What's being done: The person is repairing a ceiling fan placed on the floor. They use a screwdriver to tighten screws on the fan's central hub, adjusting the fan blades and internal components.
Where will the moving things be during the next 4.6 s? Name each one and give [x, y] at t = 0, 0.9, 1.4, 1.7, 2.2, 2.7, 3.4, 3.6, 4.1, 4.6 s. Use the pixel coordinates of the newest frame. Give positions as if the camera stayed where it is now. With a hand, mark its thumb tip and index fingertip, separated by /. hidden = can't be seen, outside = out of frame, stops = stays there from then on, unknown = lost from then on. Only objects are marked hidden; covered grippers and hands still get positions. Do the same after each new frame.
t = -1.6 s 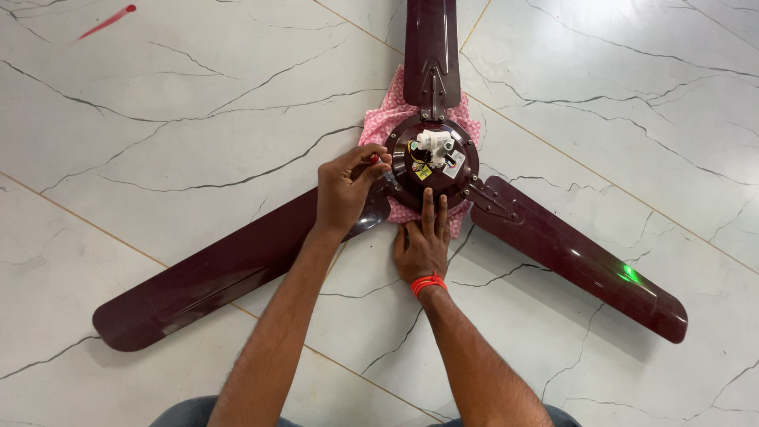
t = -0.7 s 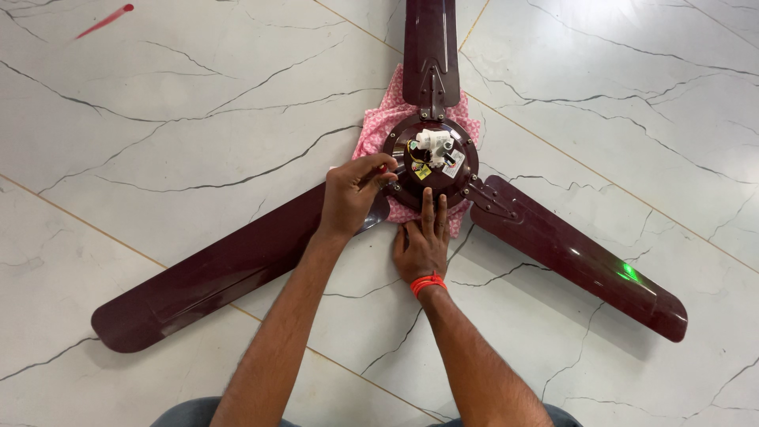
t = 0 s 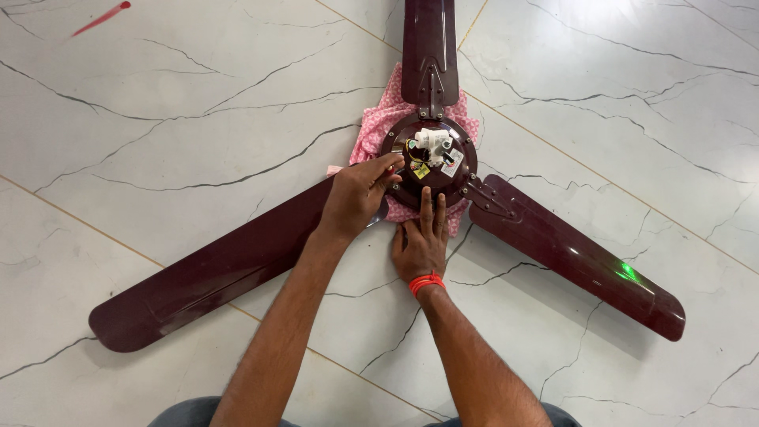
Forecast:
left hand: [395, 175]/[399, 153] [412, 183]/[402, 169] [410, 175]/[405, 173] [385, 175]/[376, 173] [394, 182]/[386, 178] [383, 180]/[380, 178] [401, 174]/[393, 169] [409, 175]/[405, 173] [397, 191]/[389, 168] [389, 189]/[378, 193]

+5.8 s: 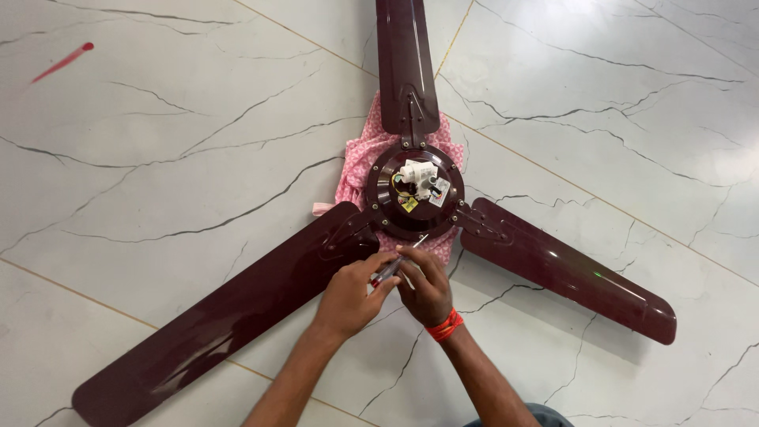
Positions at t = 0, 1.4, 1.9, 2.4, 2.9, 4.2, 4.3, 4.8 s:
clear screwdriver with red cap: [394, 264] [497, 220] [489, 221] [486, 219] [488, 221] [489, 216] [491, 216] [486, 212]
left hand: [398, 281]/[395, 255] [336, 280]/[342, 219] [346, 274]/[349, 221] [434, 268]/[428, 230] [447, 252]/[438, 216] stops
right hand: [397, 272]/[401, 264] [491, 223]/[522, 203] [484, 220]/[509, 202] [473, 218]/[503, 204] [479, 221]/[499, 204] [481, 217]/[490, 207] [486, 217]/[493, 205] [480, 215]/[487, 210]

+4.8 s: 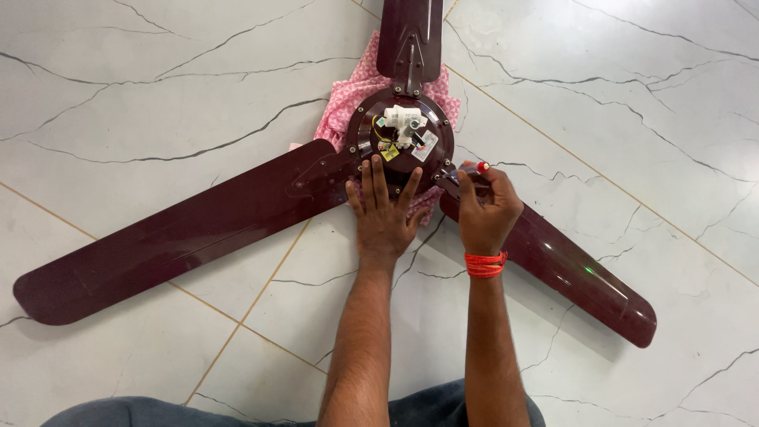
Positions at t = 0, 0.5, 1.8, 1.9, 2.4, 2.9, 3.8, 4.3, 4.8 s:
clear screwdriver with red cap: [468, 170] [468, 177] [486, 172] [489, 172] [482, 171] stops
left hand: [427, 207]/[418, 168] [425, 206]/[418, 167] [408, 203]/[433, 176] stops
right hand: [461, 172]/[470, 167] [457, 171]/[465, 168] [493, 172]/[493, 164] [494, 171]/[496, 163] [485, 168]/[488, 164] [485, 167]/[487, 167] [482, 166]/[485, 169] [485, 166]/[486, 170] [482, 167]/[493, 157]

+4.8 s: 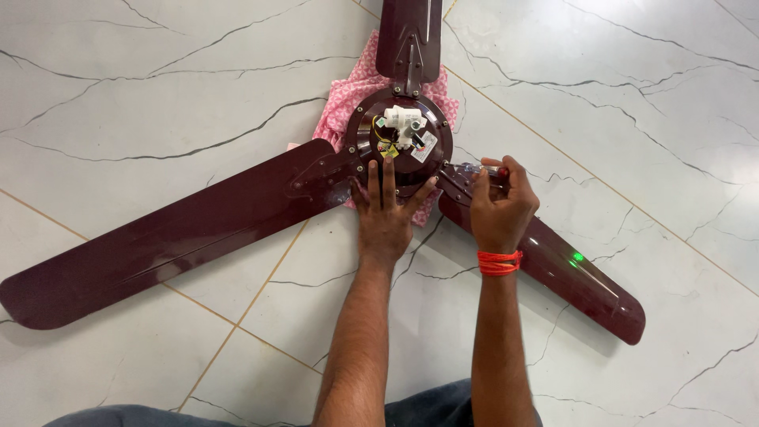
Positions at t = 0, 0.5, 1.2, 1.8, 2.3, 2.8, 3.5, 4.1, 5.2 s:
clear screwdriver with red cap: [482, 170] [469, 163] [462, 164] [462, 168] [459, 168] [462, 169] [463, 167] [464, 165] hidden
right hand: [485, 169]/[496, 159] [479, 160]/[480, 159] [466, 160]/[496, 173] [464, 173]/[488, 177] [466, 173]/[485, 173] [470, 167]/[486, 182] [464, 164]/[481, 164] [474, 162]/[474, 149] [462, 164]/[472, 166]

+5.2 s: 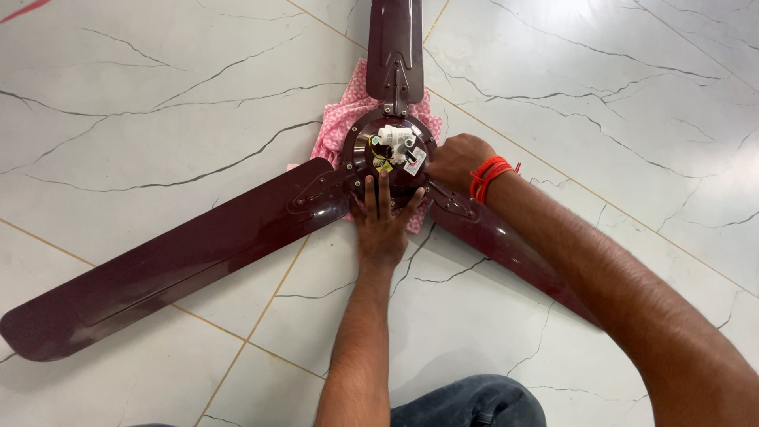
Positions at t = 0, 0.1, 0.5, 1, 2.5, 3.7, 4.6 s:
right hand: [446, 171]/[455, 173] [447, 173]/[453, 173] [447, 170]/[462, 167] [452, 181]/[469, 181] [445, 166]/[463, 167] [451, 163]/[443, 164] [449, 187]/[452, 178]

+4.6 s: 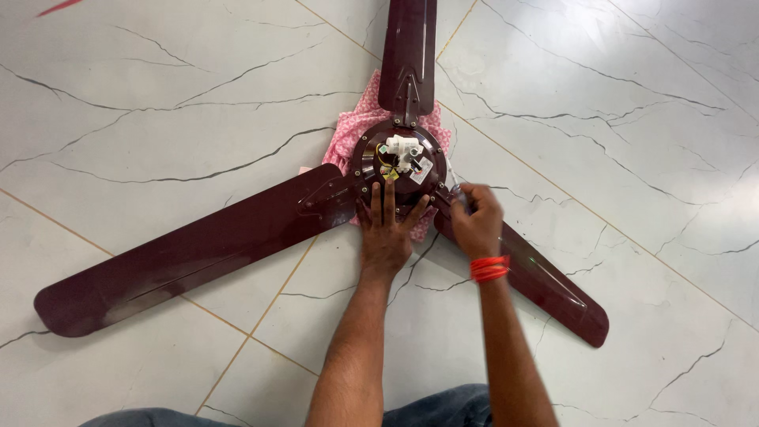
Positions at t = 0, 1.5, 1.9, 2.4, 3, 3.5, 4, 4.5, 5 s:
clear screwdriver with red cap: [455, 184] [410, 225] [412, 235] [407, 236] [361, 160] [404, 111] [402, 104] [406, 109] [398, 119]
left hand: [410, 227]/[426, 195] [424, 227]/[412, 193] [422, 233]/[414, 198] [409, 229]/[408, 203] [375, 156]/[380, 147] [406, 119]/[400, 101] [404, 118]/[406, 79] [409, 116]/[408, 98] [385, 113]/[398, 117]
right hand: [455, 198]/[458, 190] [423, 134]/[424, 129] [425, 140]/[427, 131] [427, 212]/[427, 206] [391, 231]/[404, 214] stops

